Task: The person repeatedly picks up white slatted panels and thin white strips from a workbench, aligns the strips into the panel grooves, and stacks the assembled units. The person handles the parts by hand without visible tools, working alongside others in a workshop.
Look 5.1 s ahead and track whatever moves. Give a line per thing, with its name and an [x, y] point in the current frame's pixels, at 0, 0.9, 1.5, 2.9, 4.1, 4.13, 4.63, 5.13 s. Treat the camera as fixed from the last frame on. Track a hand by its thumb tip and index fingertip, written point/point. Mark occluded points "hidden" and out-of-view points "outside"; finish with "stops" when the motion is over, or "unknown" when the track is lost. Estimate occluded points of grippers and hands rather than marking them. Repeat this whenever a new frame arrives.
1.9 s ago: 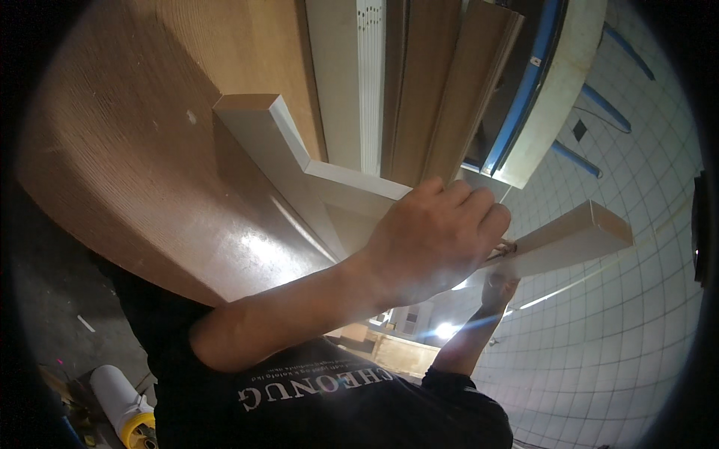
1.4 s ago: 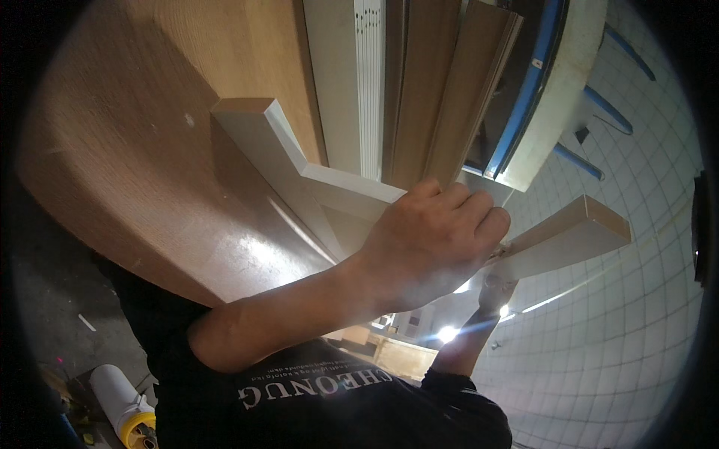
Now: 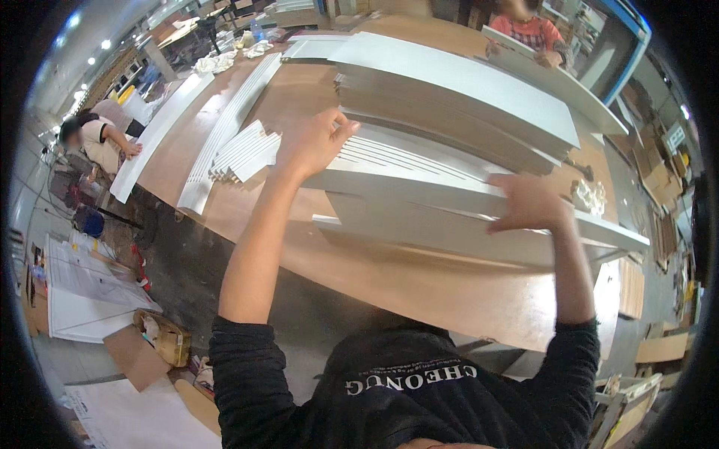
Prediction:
white framed door panel: [444, 224] [451, 212] [449, 214] [563, 233] [570, 236] [571, 235] [545, 228] [526, 222]
left hand: [357, 126]/[341, 127] [357, 43]/[350, 40] [382, 50]/[377, 41] [499, 193]/[503, 171] [503, 203]/[503, 181] [504, 202]/[503, 180] [512, 203]/[500, 173] [405, 103]/[384, 109]
right hand: [492, 230]/[491, 183] [515, 211]/[522, 182] [516, 215]/[523, 192] [604, 239]/[605, 224] [613, 196]/[607, 207] [614, 195]/[608, 207] [578, 229]/[586, 199] [581, 232]/[585, 222]

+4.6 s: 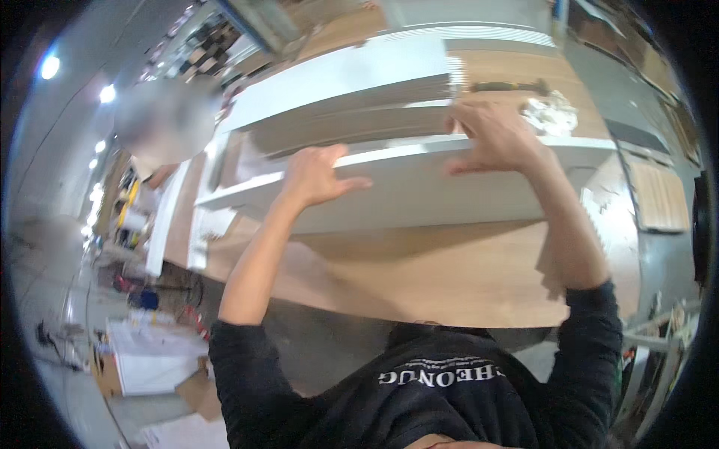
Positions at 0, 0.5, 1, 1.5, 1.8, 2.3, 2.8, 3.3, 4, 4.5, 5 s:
white framed door panel: [410, 191] [383, 195] [377, 194] [363, 201] [366, 286] [393, 298] [381, 250] [411, 239] [412, 276] [417, 235] [395, 242]
left hand: [362, 183]/[339, 162] [257, 147]/[257, 154] [254, 137]/[257, 146] [287, 203]/[269, 192] [301, 321]/[295, 312] [349, 262]/[337, 233] [270, 237]/[240, 208] [284, 248]/[279, 225] [325, 139]/[374, 168] [360, 217]/[355, 193] [377, 249]/[378, 209]
right hand: [450, 173]/[460, 129] [474, 173]/[482, 157] [474, 169]/[480, 148] [483, 196]/[531, 169] [509, 320]/[502, 285] [461, 346]/[458, 326] [467, 295]/[454, 272] [479, 306]/[549, 294] [477, 279]/[493, 263] [484, 210]/[487, 186] [504, 231]/[505, 218]

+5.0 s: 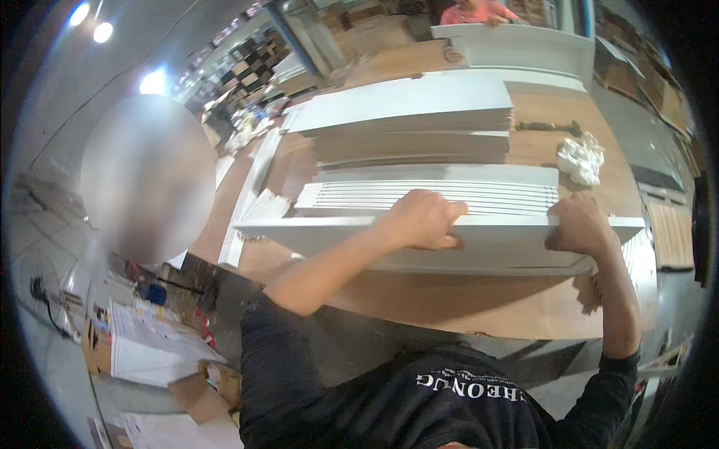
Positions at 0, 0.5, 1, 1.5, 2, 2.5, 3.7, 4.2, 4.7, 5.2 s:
white framed door panel: [466, 247] [428, 246] [462, 240] [495, 239] [511, 259] [505, 257] [502, 244] [474, 251] [467, 251] [440, 244]
left hand: [450, 252]/[452, 216] [341, 174]/[335, 172] [374, 173]/[373, 166] [374, 200]/[371, 185] [522, 150]/[501, 141] [540, 202]/[523, 218] [455, 241]/[454, 211] [452, 245]/[454, 214] [452, 246]/[454, 212] [384, 225]/[388, 190]
right hand: [556, 238]/[556, 228] [550, 232]/[549, 209] [543, 234]/[544, 201] [544, 183]/[553, 189] [563, 251]/[564, 252] [554, 242]/[556, 243] [547, 165]/[551, 174] [506, 224]/[522, 217] [524, 240]/[524, 232] [521, 224]/[515, 191]

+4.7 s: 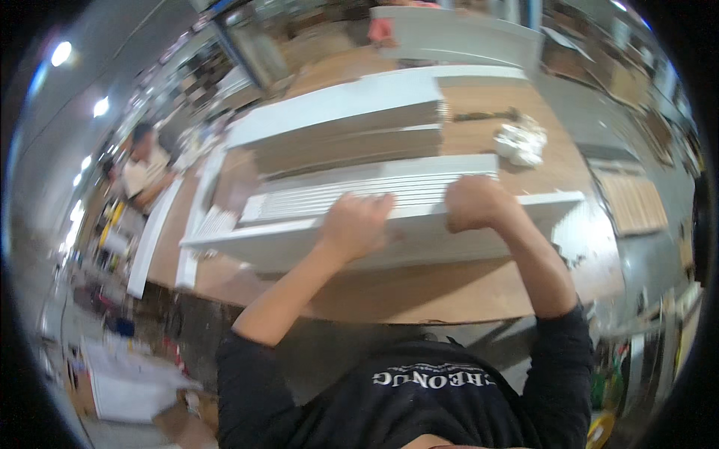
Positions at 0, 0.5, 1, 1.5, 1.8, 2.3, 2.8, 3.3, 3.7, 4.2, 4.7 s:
white framed door panel: [404, 239] [377, 235] [343, 243] [317, 246] [310, 232] [308, 238] [301, 239] [290, 238] [313, 243] [312, 238] [323, 237]
left hand: [389, 236]/[386, 203] [323, 224]/[322, 190] [281, 232]/[271, 209] [285, 222]/[275, 186] [212, 155]/[210, 143] [185, 157]/[186, 138] [243, 203]/[250, 190] [250, 235]/[247, 210] [264, 233]/[253, 216] [269, 229]/[259, 213] [260, 236]/[254, 224]
right hand: [461, 221]/[461, 214] [457, 206]/[444, 175] [441, 222]/[444, 187] [338, 218]/[333, 192] [350, 213]/[336, 181] [352, 227]/[345, 194] [360, 217]/[362, 187] [340, 217]/[337, 182] [385, 209]/[383, 174] [381, 202]/[361, 168] [461, 209]/[458, 170]

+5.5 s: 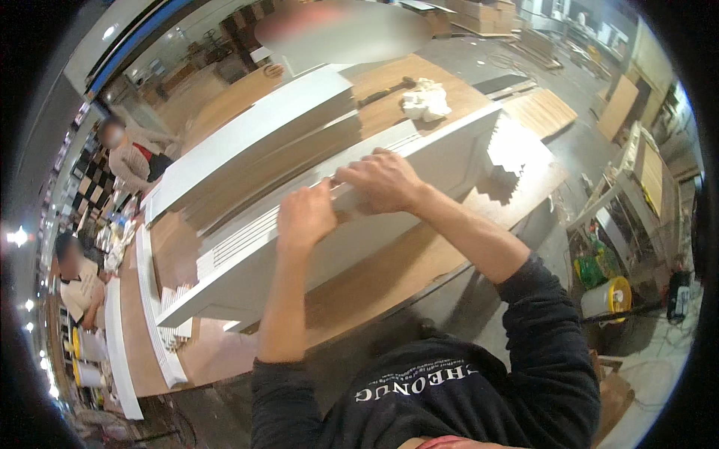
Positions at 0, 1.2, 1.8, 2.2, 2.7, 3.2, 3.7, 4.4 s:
white framed door panel: [348, 230] [402, 198] [422, 275] [410, 287] [406, 281] [386, 190] [357, 235] [327, 264]
left hand: [334, 214]/[327, 191] [314, 230]/[319, 204] [397, 342]/[408, 301] [362, 268]/[347, 243] [358, 272]/[335, 248] [293, 243]/[227, 202] [328, 259]/[299, 251] [335, 237]/[317, 229]
right hand: [363, 201]/[345, 180] [400, 137]/[410, 131] [449, 282]/[434, 276] [439, 303]/[432, 301] [423, 315]/[415, 328] [377, 258]/[370, 251] [437, 247]/[435, 239] [486, 191]/[495, 175]

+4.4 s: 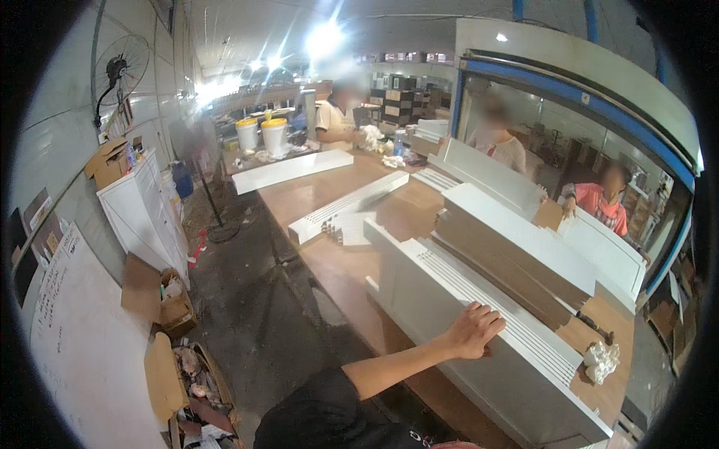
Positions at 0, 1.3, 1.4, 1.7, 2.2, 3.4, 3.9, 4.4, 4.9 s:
white framed door panel: [455, 348] [459, 353] [457, 355] [451, 359] [454, 352] [472, 338] [469, 343] [464, 342] [462, 342]
left hand: [489, 344]/[495, 328] [496, 361]/[502, 344] [499, 364]/[505, 349] [510, 377]/[512, 366] [508, 383]/[510, 363] [527, 368]/[524, 345] [517, 384]/[518, 366] [521, 385]/[528, 372] [524, 389]/[529, 371]
right hand: [545, 446]/[559, 447] outside outside outside outside outside/[563, 448] [529, 448]/[547, 445] outside outside/[532, 446]

